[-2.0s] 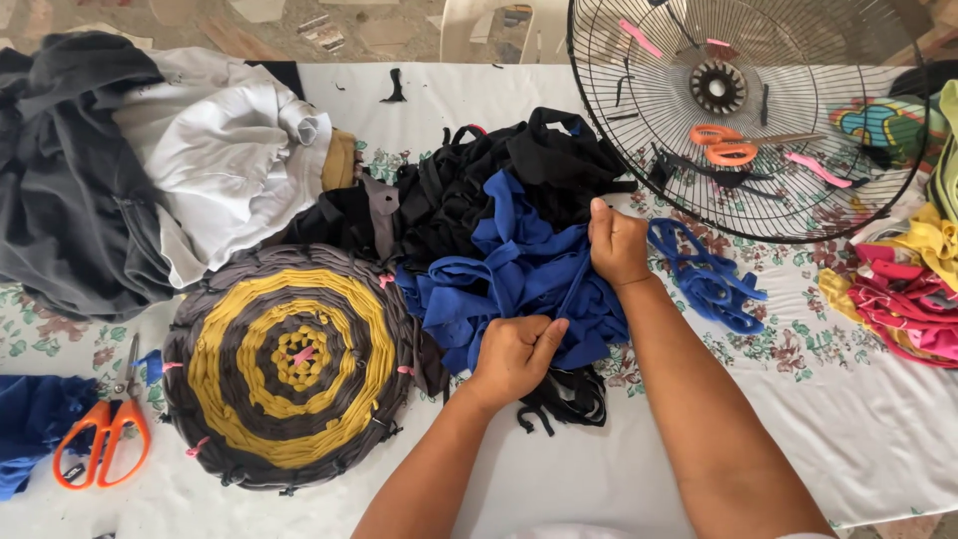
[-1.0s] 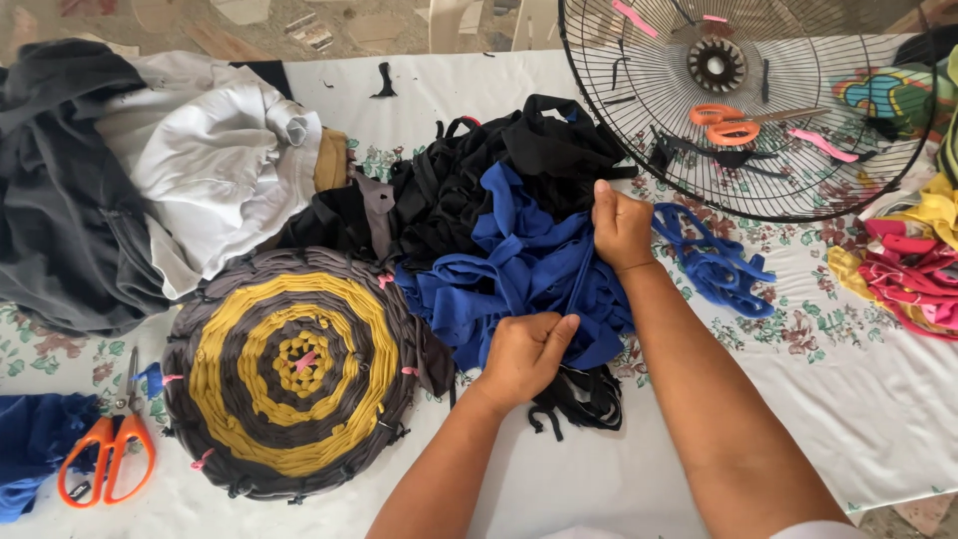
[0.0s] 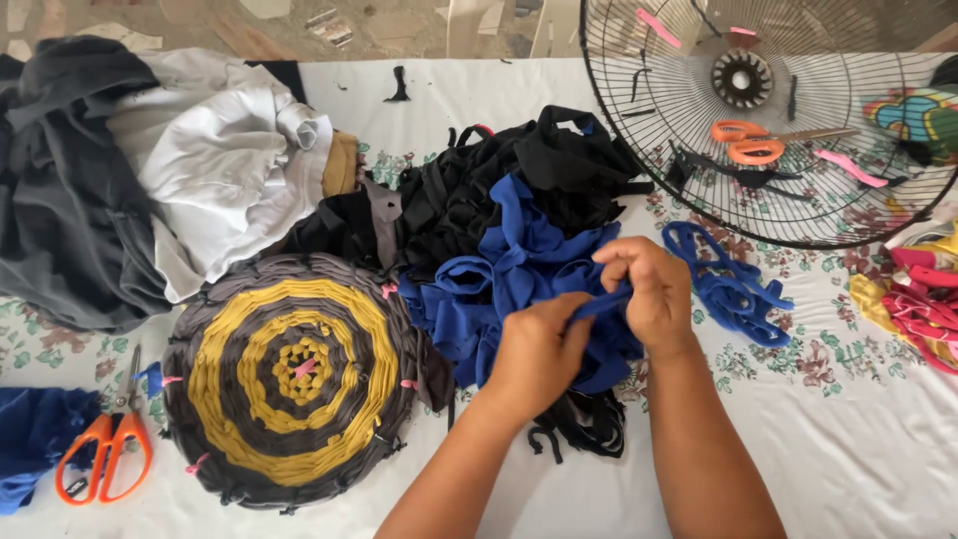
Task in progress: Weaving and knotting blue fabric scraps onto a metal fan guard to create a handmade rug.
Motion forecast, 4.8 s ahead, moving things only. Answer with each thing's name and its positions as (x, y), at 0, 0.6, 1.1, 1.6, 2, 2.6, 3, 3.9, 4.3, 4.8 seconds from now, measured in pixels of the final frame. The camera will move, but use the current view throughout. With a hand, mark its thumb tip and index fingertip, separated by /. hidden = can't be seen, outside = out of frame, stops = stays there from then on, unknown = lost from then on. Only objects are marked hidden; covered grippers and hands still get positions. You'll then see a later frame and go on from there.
long blue fabric strip: (602, 304) (537, 280) (585, 295) (612, 270) (622, 252) (627, 247) (622, 251) (555, 285) (579, 278) (612, 272)
left hand: (588, 319)/(588, 295) (485, 271)/(492, 291) (435, 282)/(440, 318) (535, 293)/(533, 346) (566, 297)/(546, 343) (580, 318)/(561, 333) (570, 322)/(563, 295) (491, 275)/(490, 313) (465, 278)/(475, 317) (557, 292)/(538, 351)
right hand: (644, 262)/(605, 259) (564, 304)/(564, 288) (725, 206)/(699, 256) (714, 113)/(715, 123) (731, 108)/(732, 118) (773, 65)/(730, 93) (778, 118)/(690, 147) (603, 254)/(601, 252) (662, 209)/(649, 197) (677, 145)/(687, 136)

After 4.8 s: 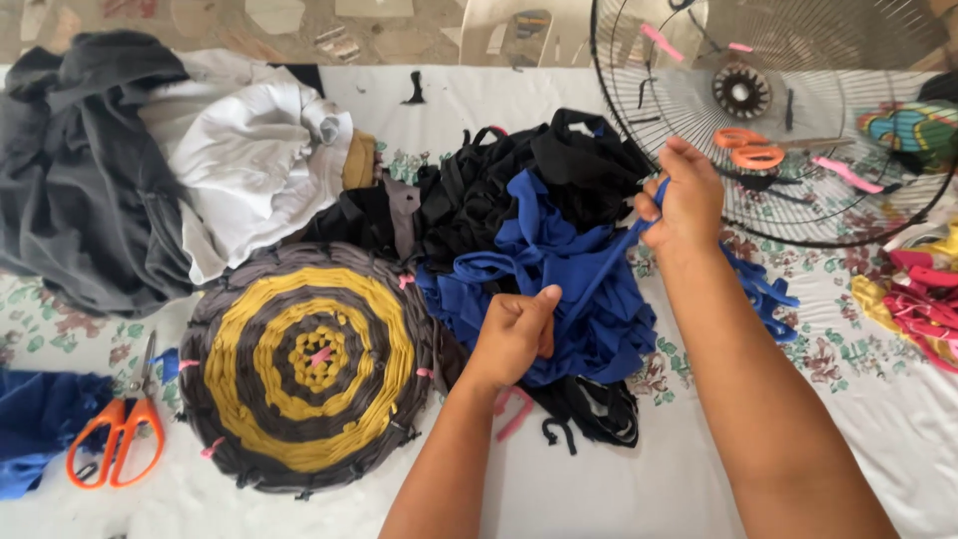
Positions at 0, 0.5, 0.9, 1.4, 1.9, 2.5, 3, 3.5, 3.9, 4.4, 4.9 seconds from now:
long blue fabric strip: (605, 269) (605, 277) (560, 280) (525, 290) (547, 266) (580, 267) (581, 271) (582, 275) (582, 277) (583, 278) (565, 263)
left hand: (554, 287)/(535, 345) (529, 282)/(512, 326) (575, 323)/(539, 242) (555, 313)/(527, 253) (504, 280)/(519, 287) (563, 302)/(540, 338) (575, 314)/(553, 347) (580, 322)/(556, 357) (586, 328)/(561, 361) (584, 329)/(560, 363) (537, 303)/(548, 325)
right hand: (663, 152)/(672, 143) (692, 118)/(696, 122) (546, 222)/(536, 234) (501, 260)/(496, 260) (584, 269)/(581, 273) (625, 182)/(623, 209) (616, 187)/(615, 196) (614, 185)/(613, 193) (612, 185)/(606, 189) (611, 186)/(607, 190) (612, 186)/(602, 198)

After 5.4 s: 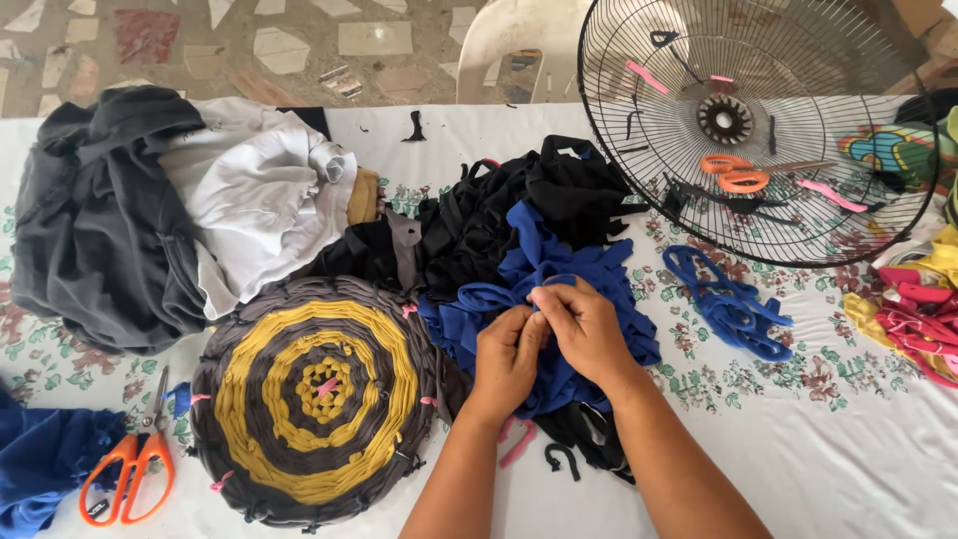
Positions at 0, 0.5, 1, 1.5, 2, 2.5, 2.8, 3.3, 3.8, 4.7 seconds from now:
long blue fabric strip: (551, 290) (597, 282) (580, 291) (566, 308) (594, 299) (583, 300) (568, 309) (588, 323) (597, 317) (598, 319)
left hand: (542, 316)/(544, 331) (547, 320)/(545, 348) (530, 306)/(535, 331) (552, 342)/(556, 351) (502, 311)/(504, 343) (497, 303)/(505, 330) (554, 332)/(548, 339) (551, 331)/(537, 359) (537, 324)/(526, 355) (537, 332)/(527, 359)
right hand: (539, 295)/(534, 307) (651, 232)/(649, 234) (617, 268)/(623, 248) (538, 322)/(569, 342) (677, 248)/(669, 278) (652, 256)/(666, 252) (547, 326)/(546, 313) (626, 268)/(620, 270) (659, 264)/(650, 260) (667, 267)/(651, 264)

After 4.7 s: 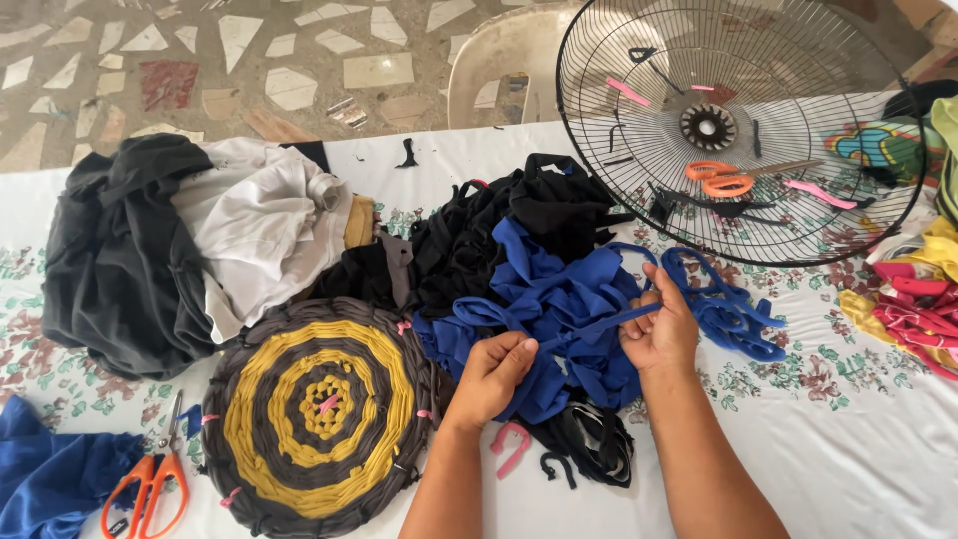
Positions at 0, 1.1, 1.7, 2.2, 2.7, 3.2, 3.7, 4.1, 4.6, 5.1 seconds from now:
long blue fabric strip: (596, 326) (582, 336) (576, 309) (578, 294) (600, 293) (553, 298) (597, 295) (598, 292) (560, 308) (560, 305)
left hand: (533, 342)/(525, 369) (583, 372)/(552, 386) (570, 337)/(556, 359) (572, 340)/(558, 364) (589, 357)/(569, 378) (552, 314)/(546, 312) (588, 347)/(570, 372) (578, 356)/(561, 375) (564, 325)/(555, 343) (562, 326)/(556, 347)
right hand: (664, 270)/(649, 268) (592, 303)/(593, 302) (591, 235)/(588, 227) (587, 203)/(582, 197) (626, 184)/(618, 175) (532, 271)/(514, 271) (612, 179)/(609, 177) (624, 168)/(621, 161) (544, 271)/(525, 270) (554, 268)/(543, 260)

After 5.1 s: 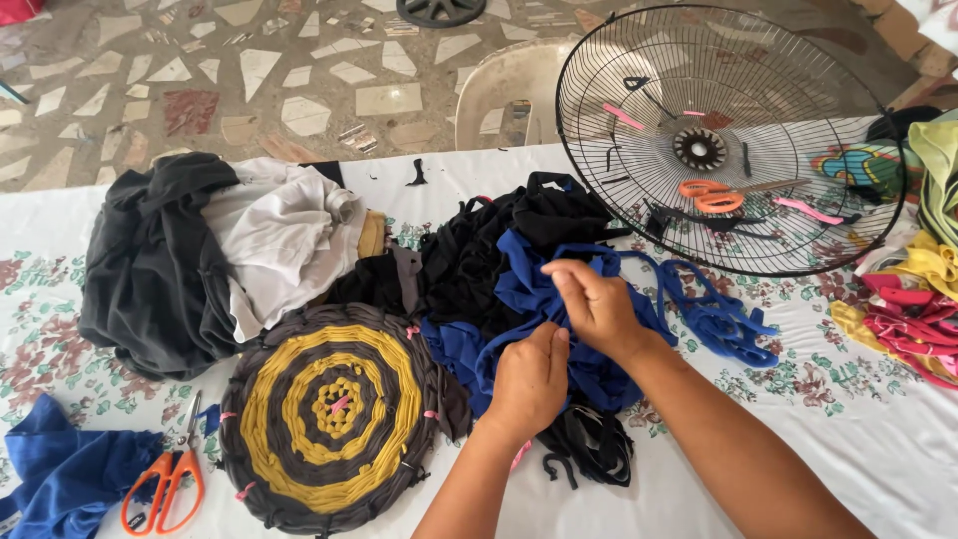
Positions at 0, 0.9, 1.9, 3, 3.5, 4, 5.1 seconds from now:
long blue fabric strip: (563, 311) (597, 310) (588, 314) (578, 320) (587, 312) (544, 329) (560, 315)
left hand: (564, 331)/(559, 352) (583, 366)/(570, 386) (589, 371)/(577, 389) (580, 348)/(572, 368) (570, 371)/(562, 392) (546, 339)/(542, 362) (570, 343)/(578, 377)
right hand: (556, 277)/(546, 270) (621, 197)/(617, 182) (599, 249)/(597, 241) (571, 261)/(569, 257) (606, 202)/(608, 198) (528, 291)/(519, 290) (560, 249)/(550, 244)

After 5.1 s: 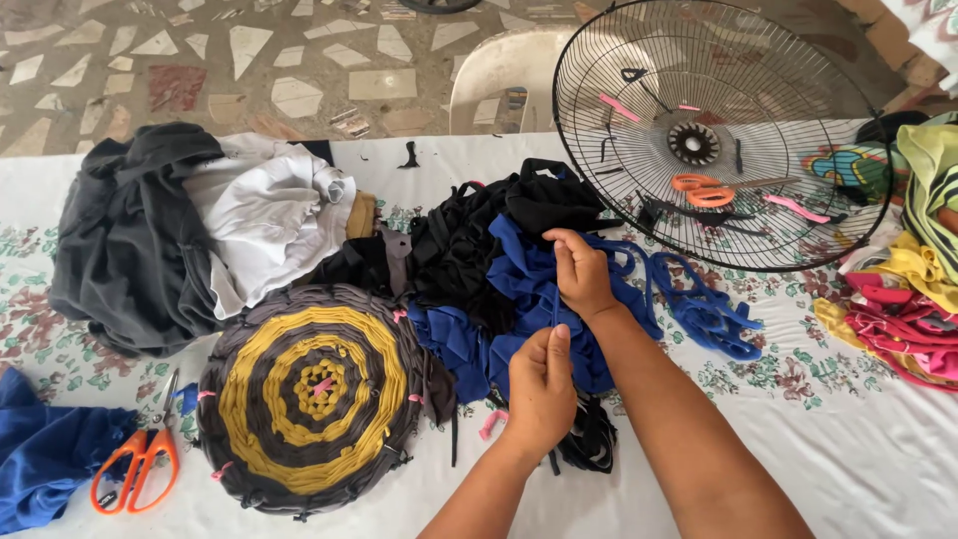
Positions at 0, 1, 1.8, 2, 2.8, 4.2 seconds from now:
long blue fabric strip: (555, 304) (463, 281) (455, 284) (444, 287) (468, 297) (683, 290)
left hand: (564, 330)/(571, 365) (473, 281)/(501, 285) (448, 273)/(463, 261) (436, 280)/(431, 264) (434, 263)/(467, 283) (554, 341)/(554, 322)
right hand: (558, 239)/(548, 233) (564, 318)/(562, 279) (569, 303)/(571, 288) (599, 292)/(599, 283) (583, 320)/(577, 311) (714, 265)/(718, 278)

